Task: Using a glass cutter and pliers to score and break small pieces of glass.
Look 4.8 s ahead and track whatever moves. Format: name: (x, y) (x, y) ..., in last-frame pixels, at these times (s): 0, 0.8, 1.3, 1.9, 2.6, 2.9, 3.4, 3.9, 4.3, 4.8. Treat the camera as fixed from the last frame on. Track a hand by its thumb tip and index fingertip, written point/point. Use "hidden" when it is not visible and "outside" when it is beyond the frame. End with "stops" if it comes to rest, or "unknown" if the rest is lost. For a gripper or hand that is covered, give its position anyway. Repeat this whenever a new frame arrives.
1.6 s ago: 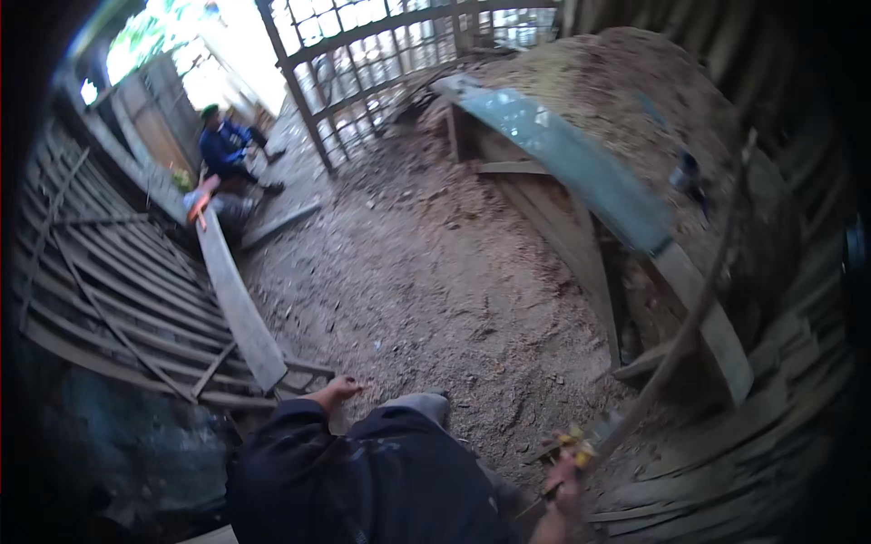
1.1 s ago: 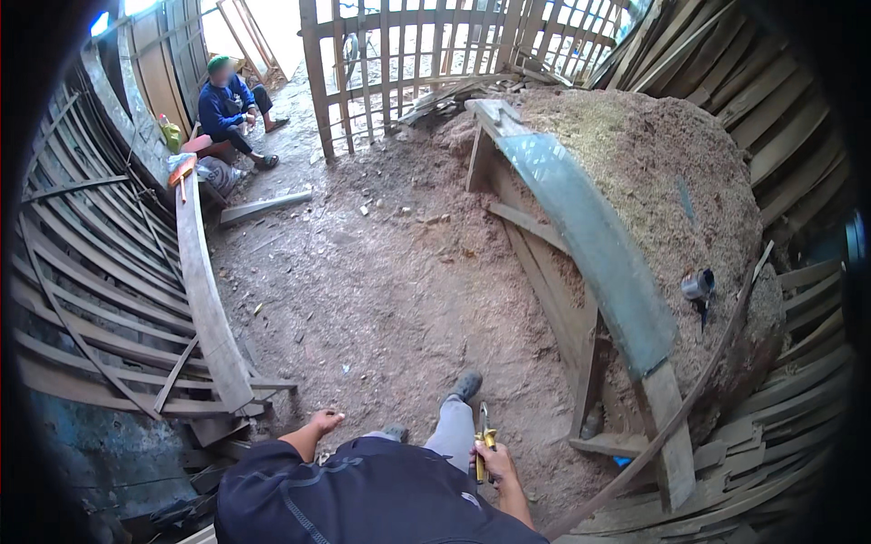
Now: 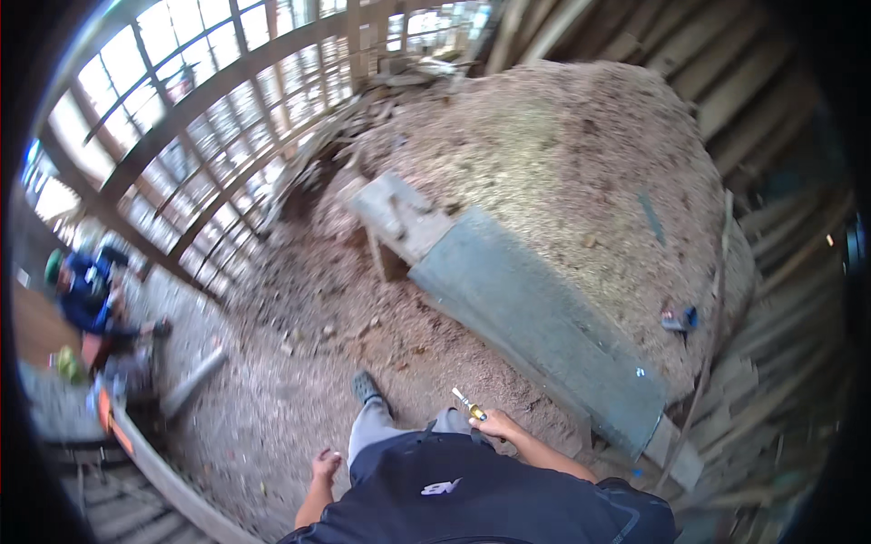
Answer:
yellow-handled pliers: (471, 407) (437, 437) hidden hidden (428, 466) (458, 452) (517, 449) (498, 494) (508, 522) outside
dry brown leaf: hidden (591, 126) (591, 126) (582, 128) (525, 137) (482, 254) (466, 414) (465, 480) (476, 526) outside
left hand: (333, 446)/(333, 445) (339, 323)/(335, 337) (467, 226)/(462, 230) (576, 123)/(576, 115) (521, 131)/(514, 130) (476, 252)/(477, 249) (470, 421)/(468, 420) (472, 488)/(477, 473) (481, 534)/(497, 523) outside
right hand: (469, 421)/(479, 422) (417, 445)/(420, 458) unknown

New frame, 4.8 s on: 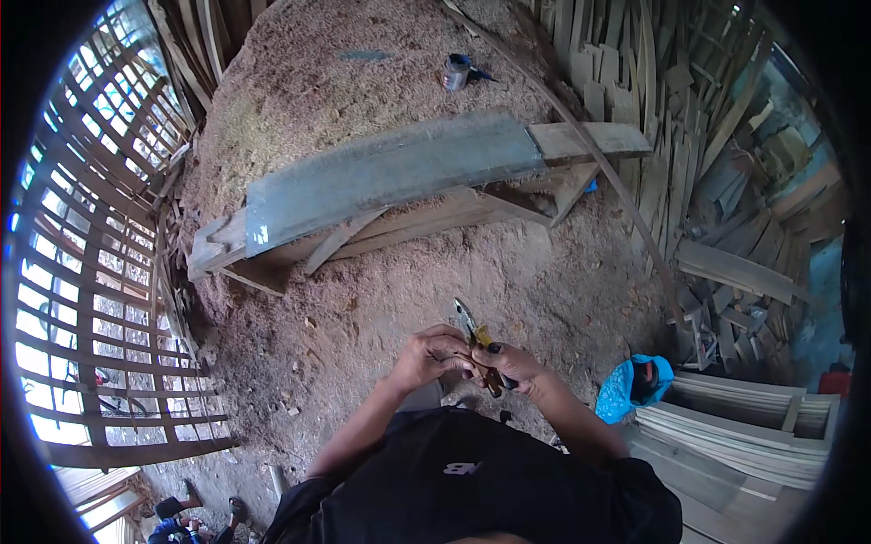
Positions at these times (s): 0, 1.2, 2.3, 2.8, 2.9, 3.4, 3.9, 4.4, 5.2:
yellow-handled pliers: (479, 336) (569, 250) (566, 226) (565, 226) (564, 227) (565, 227) (564, 230) (556, 225) (540, 224)
dry brown leaf: (470, 362) (527, 196) (529, 179) stops
left hand: (468, 365)/(466, 349) (524, 213)/(523, 214) (521, 200)/(520, 199) (525, 194)/(524, 193) (523, 196)/(524, 197) (526, 198)/(522, 195) (525, 197)/(522, 194) (524, 189)/(518, 191) (523, 189)/(512, 191)
right hand: (473, 353)/(465, 362) (581, 267)/(563, 261) (573, 240)/(559, 234) (572, 240)/(559, 233) (572, 241)/(558, 235) (571, 239)/(557, 234) (570, 243)/(557, 237) (563, 235)/(550, 228) (545, 237)/(538, 228)

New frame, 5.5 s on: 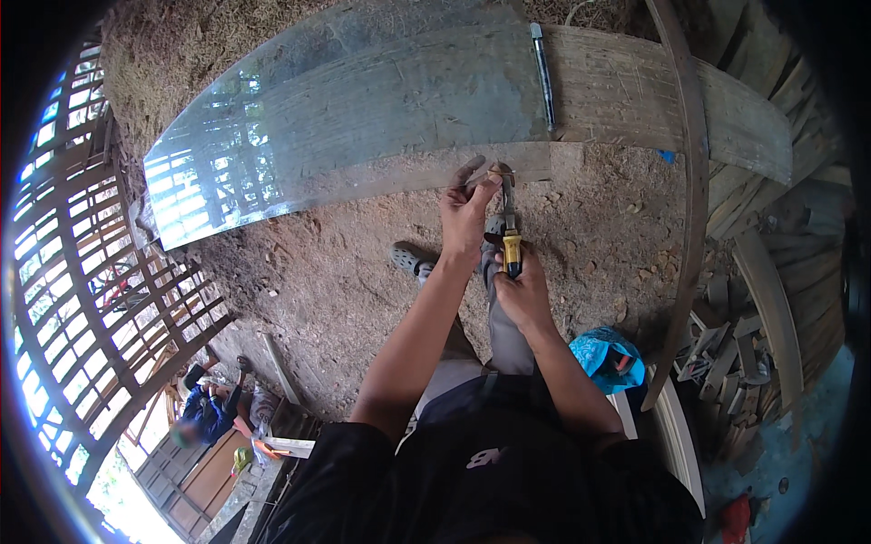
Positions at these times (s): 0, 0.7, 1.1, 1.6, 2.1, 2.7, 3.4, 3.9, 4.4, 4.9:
left hand: (495, 179)/(481, 159) (494, 179)/(484, 162) (452, 106)/(423, 88) (463, 58)/(430, 10) unknown

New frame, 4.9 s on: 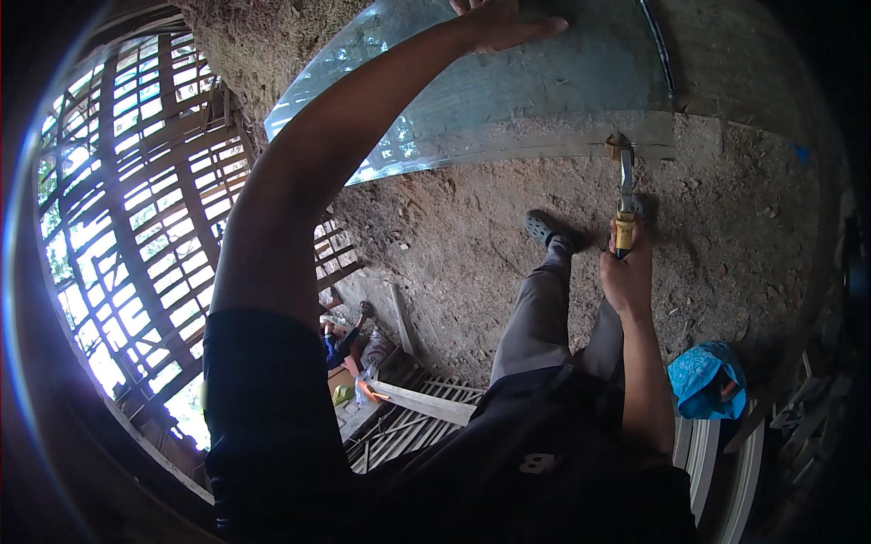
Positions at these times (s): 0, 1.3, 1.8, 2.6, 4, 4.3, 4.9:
yellow-handled pliers: (625, 218) (648, 260) (683, 242) (565, 231) outside outside outside
dry brown leaf: (619, 144) (642, 187) (673, 160) (537, 158) hidden hidden outside
long glass strip: hidden (533, 203) (542, 192) (404, 193) outside outside outside
left hand: (566, 31)/outside (523, 35)/outside (264, 238)/(218, 240) (453, 304)/(465, 308) (381, 284)/(386, 289) (379, 281)/(384, 285) (299, 148)/(304, 134)
right hand: (616, 254)/(614, 223) (634, 300)/(639, 266) (668, 275)/(669, 255) (556, 270)/(552, 245) outside outside outside

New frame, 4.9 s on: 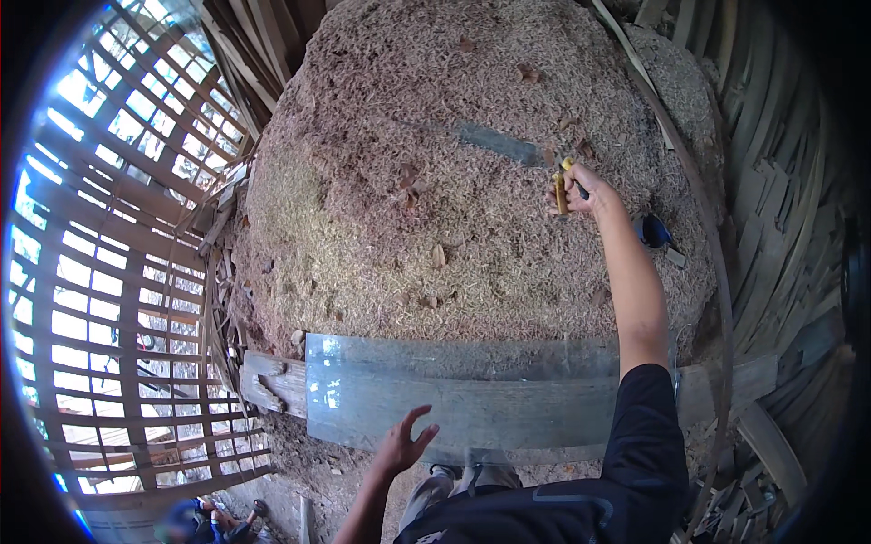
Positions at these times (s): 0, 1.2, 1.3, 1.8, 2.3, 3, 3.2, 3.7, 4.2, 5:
yellow-handled pliers: (562, 180) (572, 140) (581, 143) (553, 371) (454, 538) (501, 520) (500, 518) (499, 512) (481, 495) (472, 492)
dry brown leaf: (550, 156) hidden hidden (523, 377) (446, 528) (468, 470) (473, 461) stops
left hand: (436, 429)/(427, 410) (413, 500)/(398, 489) (412, 502)/(396, 491) (435, 492)/(433, 479) (439, 513)/(453, 522) (467, 468)/(468, 466) (468, 461)/(469, 458) (457, 463)/(461, 455) (468, 467)/(472, 454) (468, 462)/(470, 454)
right hand: (566, 184)/(558, 179) (555, 148)/(578, 151) (558, 145)/(575, 145) (526, 386)/(539, 367) (461, 539)/(453, 525) (492, 522)/(504, 506) (495, 523)/(502, 505) (494, 516)/(502, 498) (472, 507)/(473, 493) (464, 502)/(480, 480)

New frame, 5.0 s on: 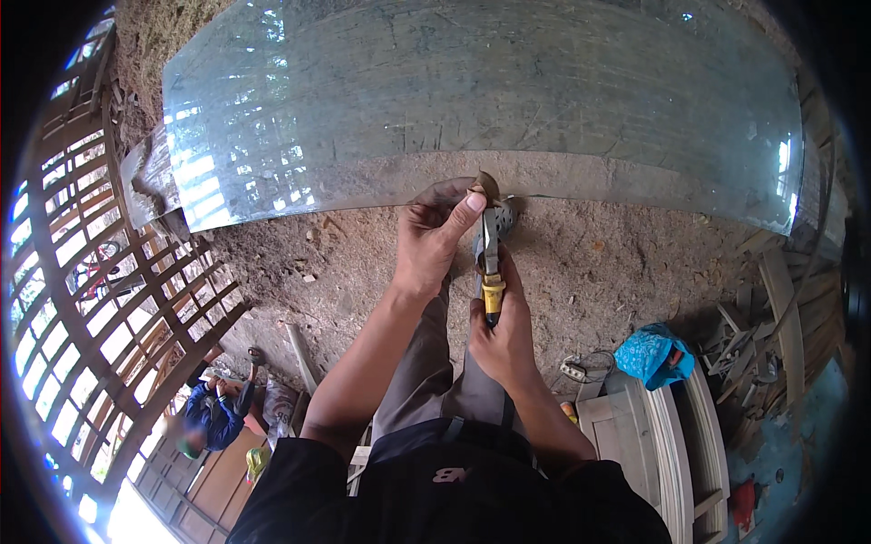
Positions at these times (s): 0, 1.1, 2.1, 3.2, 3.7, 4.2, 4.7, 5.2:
yellow-handled pliers: (491, 276) (494, 271) (493, 260) (491, 261) (518, 306) (523, 324) (463, 335) hidden
dry brown leaf: (485, 188) (492, 186) (490, 180) (485, 189) (506, 236) (509, 240) (434, 264) hidden
thin glass sliver: hidden hidden hidden (440, 198) (456, 250) (443, 254) (368, 277) hidden
left hand: (481, 200)/(482, 185) (482, 190)/(483, 183) (459, 56)/outside unknown
right hand: (478, 301)/(506, 248) (476, 306)/(476, 278) (478, 297)/(475, 273) (477, 292)/(475, 273) (509, 338)/(510, 308) (511, 358)/(512, 338) (455, 370)/(454, 353) (589, 5)/outside

